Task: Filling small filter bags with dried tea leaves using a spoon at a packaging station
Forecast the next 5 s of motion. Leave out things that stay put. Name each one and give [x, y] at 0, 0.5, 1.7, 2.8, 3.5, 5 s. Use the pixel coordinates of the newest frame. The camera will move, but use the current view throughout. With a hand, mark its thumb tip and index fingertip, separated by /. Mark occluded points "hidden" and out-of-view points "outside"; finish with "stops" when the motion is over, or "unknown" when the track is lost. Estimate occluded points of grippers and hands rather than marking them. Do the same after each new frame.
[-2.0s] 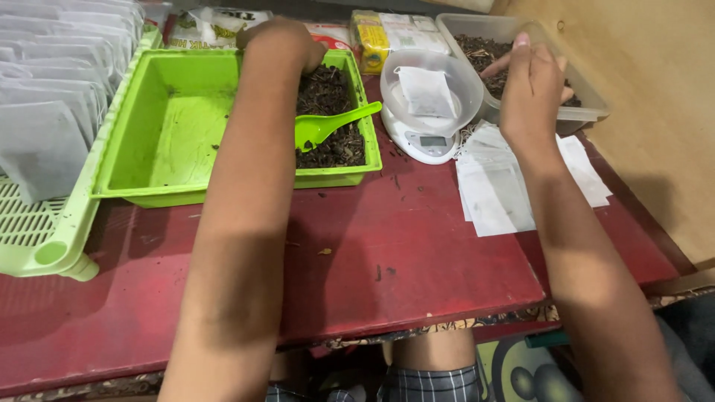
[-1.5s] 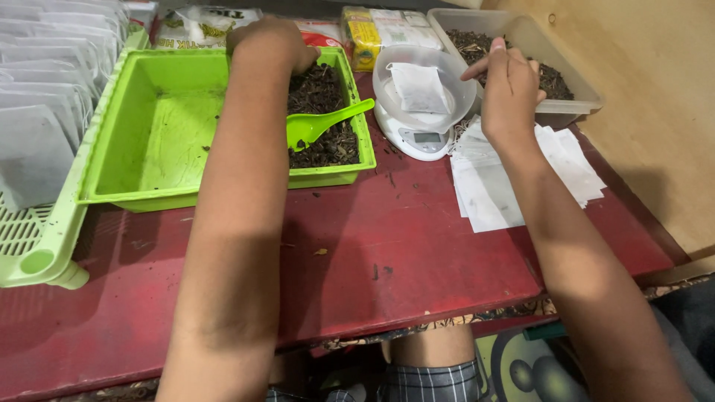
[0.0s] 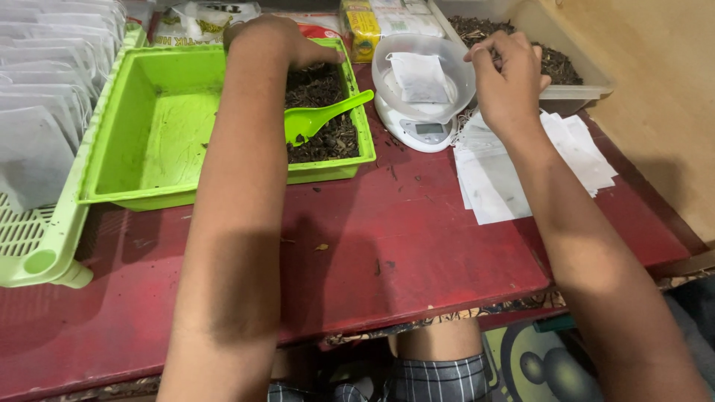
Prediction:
left hand: [351, 59]/[286, 37] [351, 58]/[294, 40] [353, 61]/[308, 39] [353, 73]/[313, 67] [352, 68]/[318, 65] [352, 75]/[316, 75]

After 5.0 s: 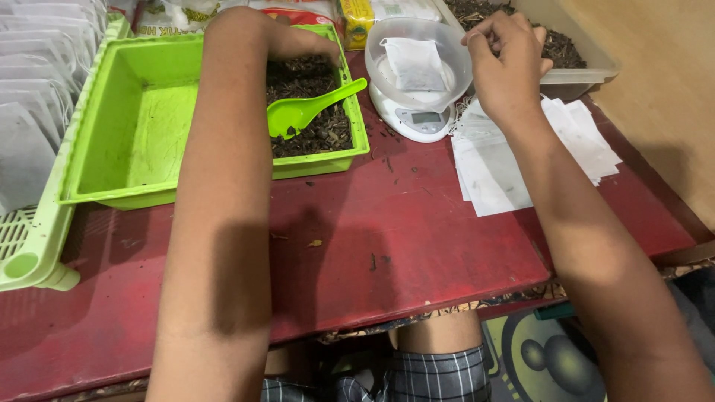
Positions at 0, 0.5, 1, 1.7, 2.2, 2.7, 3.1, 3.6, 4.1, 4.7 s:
left hand: [347, 64]/[310, 65] [345, 67]/[293, 50] [346, 62]/[299, 58] [345, 63]/[307, 60] [344, 66]/[289, 38] [347, 68]/[285, 20] [344, 60]/[315, 56] [347, 65]/[300, 67] [343, 55]/[297, 47] [339, 62]/[292, 41]

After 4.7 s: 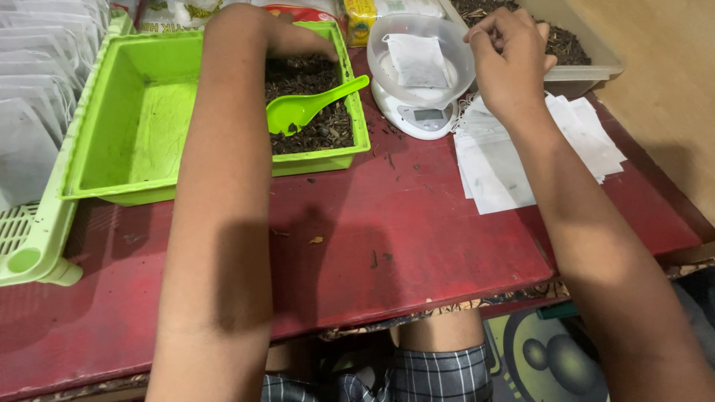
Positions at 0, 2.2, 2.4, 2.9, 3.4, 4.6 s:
filled white tea filter bag: [418, 61] [427, 12] outside [318, 66] outside outside
left hand: [341, 58]/[294, 38] [408, 3]/[380, 10] outside [294, 56]/[303, 43] outside outside
right hand: [480, 35]/[466, 44] [468, 10]/outside [462, 8]/outside [336, 52]/[337, 42] outside [181, 36]/[194, 21]

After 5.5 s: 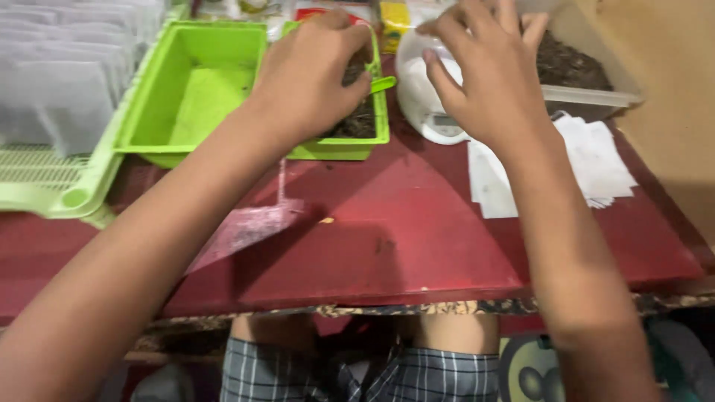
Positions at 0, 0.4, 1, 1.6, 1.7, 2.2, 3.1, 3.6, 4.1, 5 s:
empty white drawstring filter bag: hidden [584, 148] [581, 145] [584, 116] [571, 102] [436, 80] [346, 52] [346, 66] [300, 39] [339, 82]
left hand: [366, 78]/[364, 61] [526, 130]/[540, 117] [538, 112]/[554, 93] [536, 101]/[549, 81] [540, 90]/[548, 71] [426, 32]/[416, 38] [340, 91]/[340, 65] [345, 111]/[363, 21] [323, 64]/[284, 62] [341, 74]/[319, 42]
right hand: [431, 54]/[433, 37] [599, 97]/[592, 106] [592, 114]/[577, 115] [598, 85]/[615, 92] [596, 78]/[618, 81] [458, 70]/[469, 53] [407, 87]/[385, 88] [359, 118]/[371, 111] [364, 116]/[392, 39] [388, 73]/[389, 61]

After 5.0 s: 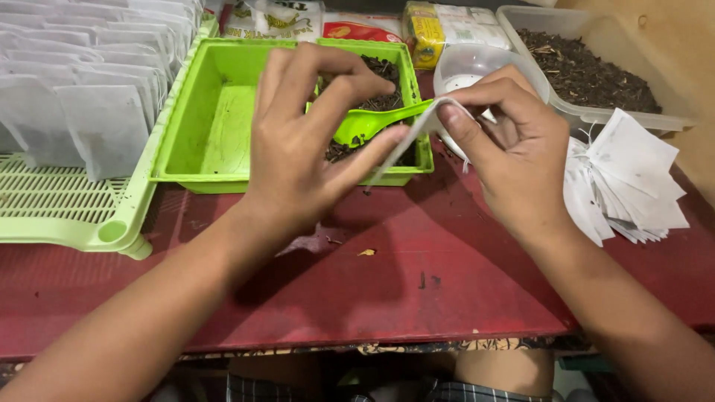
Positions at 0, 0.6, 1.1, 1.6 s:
empty white drawstring filter bag: [411, 134] [400, 128] stops
left hand: [406, 121]/[383, 86] [387, 119]/[413, 95] [387, 123]/[413, 81] [422, 189]/[424, 88]
right hand: [444, 110]/[447, 98] [425, 136]/[449, 121] [424, 135]/[416, 139] [423, 142]/[427, 115]

